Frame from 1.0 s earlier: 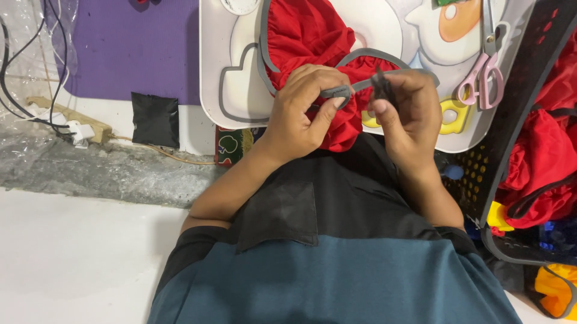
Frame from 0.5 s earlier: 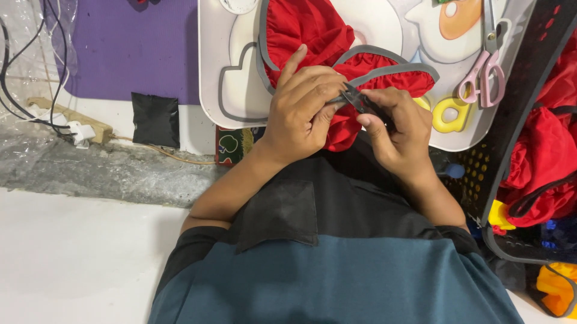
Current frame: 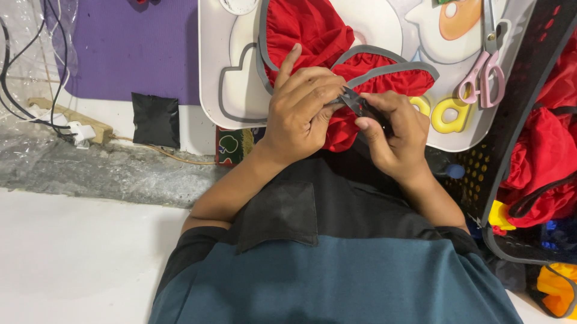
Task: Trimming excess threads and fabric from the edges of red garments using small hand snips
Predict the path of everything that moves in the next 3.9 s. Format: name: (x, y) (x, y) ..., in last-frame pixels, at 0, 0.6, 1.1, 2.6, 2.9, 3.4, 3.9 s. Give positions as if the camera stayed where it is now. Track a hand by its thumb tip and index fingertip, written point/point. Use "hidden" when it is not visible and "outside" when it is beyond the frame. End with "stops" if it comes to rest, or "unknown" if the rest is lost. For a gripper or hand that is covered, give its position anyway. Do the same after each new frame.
red garment with gray trim: (329, 65) (331, 65) (332, 66) (339, 93) (354, 84) (307, 62) (291, 70)
small black thread snips: (365, 108) (372, 103) (377, 108) (480, 81) (560, 68) outside (477, 78)
left hand: (328, 94)/(341, 95) (344, 100)/(344, 97) (346, 105)/(342, 97) (268, 75)/(260, 91) (242, 73)/(228, 77) (50, 2)/(62, 19) (125, 35)/(62, 62)
right hand: (360, 118)/(367, 98) (371, 111)/(372, 97) (364, 107)/(371, 94) (449, 67)/(443, 80) (529, 47)/(522, 54) (573, 21)/(544, 38) (447, 79)/(457, 37)

